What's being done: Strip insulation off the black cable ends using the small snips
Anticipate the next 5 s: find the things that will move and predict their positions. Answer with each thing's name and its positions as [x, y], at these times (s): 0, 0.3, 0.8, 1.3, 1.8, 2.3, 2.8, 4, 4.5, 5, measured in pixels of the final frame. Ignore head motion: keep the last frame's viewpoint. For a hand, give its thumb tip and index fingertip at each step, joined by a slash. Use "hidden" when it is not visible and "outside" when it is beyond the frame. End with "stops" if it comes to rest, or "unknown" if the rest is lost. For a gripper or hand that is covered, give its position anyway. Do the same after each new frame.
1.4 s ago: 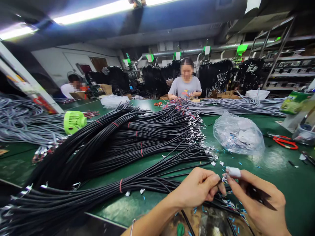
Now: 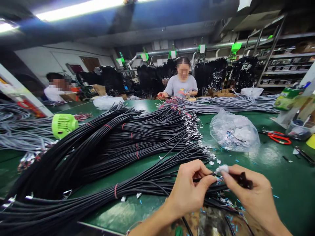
small black snips: [242, 180] [236, 176] [236, 183] [247, 189] [242, 183] [251, 182] [246, 186] [236, 186] [238, 186] [239, 187]
single black cable: [204, 177] [204, 174] [205, 175] [209, 180] [211, 183] [215, 181] [211, 178] [211, 178] [209, 176] [208, 176]
left hand: [216, 176]/[209, 184] [208, 171]/[209, 178] [209, 174]/[210, 180] [215, 170]/[211, 193] [227, 184]/[216, 190] [214, 180]/[217, 187] [225, 179]/[220, 190] [207, 176]/[210, 189] [205, 173]/[210, 184] [205, 173]/[210, 183]
right hand: [221, 173]/[220, 178] [226, 174]/[223, 165] [222, 179]/[217, 173] [226, 182]/[221, 177] [222, 176]/[226, 188] [231, 173]/[237, 186] [224, 178]/[222, 182] [216, 183]/[223, 195] [221, 180]/[212, 172] [222, 181]/[214, 171]

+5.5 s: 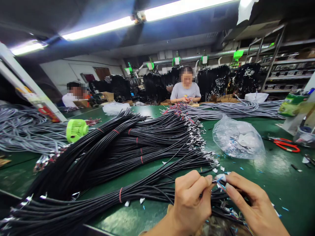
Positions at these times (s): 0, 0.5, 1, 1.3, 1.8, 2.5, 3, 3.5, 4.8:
small black snips: [244, 196] [244, 195] [248, 188] [245, 182] [239, 181] [254, 190] [251, 195] [272, 198] [247, 196]
single black cable: [211, 182] [211, 183] [210, 186] [213, 187] [212, 182] [209, 183] [212, 185] [218, 188] [216, 189]
left hand: [208, 179]/[213, 189] [213, 183]/[218, 189] [218, 183]/[220, 193] [219, 185]/[224, 190] [216, 179]/[218, 190] [215, 180]/[217, 190] [218, 182]/[219, 186] [217, 185]/[224, 184] [219, 188]/[225, 190]
right hand: [226, 189]/[218, 179] [228, 187]/[219, 178] [226, 186]/[228, 190] [226, 181]/[226, 186] [222, 179]/[221, 183] [230, 183]/[229, 185] [231, 185]/[232, 193] [241, 185]/[241, 194] [227, 189]/[225, 198]

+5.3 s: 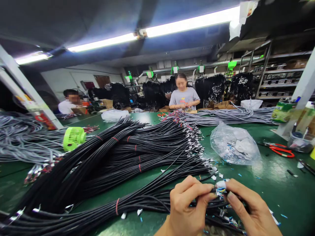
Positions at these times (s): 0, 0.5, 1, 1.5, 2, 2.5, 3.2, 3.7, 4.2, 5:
small black snips: [242, 202] [243, 204] [243, 204] [244, 206] [252, 199] [248, 198] [241, 189] [241, 193] [269, 182] [249, 198]
single black cable: [211, 191] [212, 191] [212, 191] [211, 189] [210, 193] [211, 194] [209, 194] [213, 189] [205, 192] [212, 200]
left hand: [211, 192]/[216, 192] [207, 191]/[217, 191] [208, 191]/[217, 187] [209, 190]/[215, 194] [215, 192]/[218, 198] [214, 193]/[218, 198] [221, 189]/[217, 206] [213, 190]/[219, 194] [214, 186]/[217, 209] [220, 197]/[220, 216]
right hand: [227, 198]/[218, 185] [226, 197]/[217, 188] [225, 195]/[217, 185] [228, 197]/[221, 187] [228, 191]/[228, 193] [226, 191]/[228, 194] [223, 189]/[223, 191] [225, 187]/[229, 190] [247, 172]/[249, 174] [230, 188]/[236, 211]

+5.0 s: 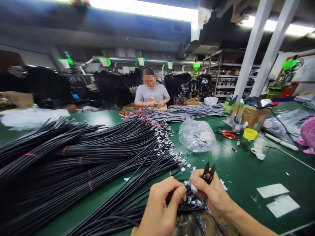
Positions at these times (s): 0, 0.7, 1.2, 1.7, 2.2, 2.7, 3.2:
single black cable: [178, 190] [179, 185] [181, 182] [182, 179] [178, 181] stops
left hand: [184, 185]/[185, 202] [181, 178]/[185, 193] unknown

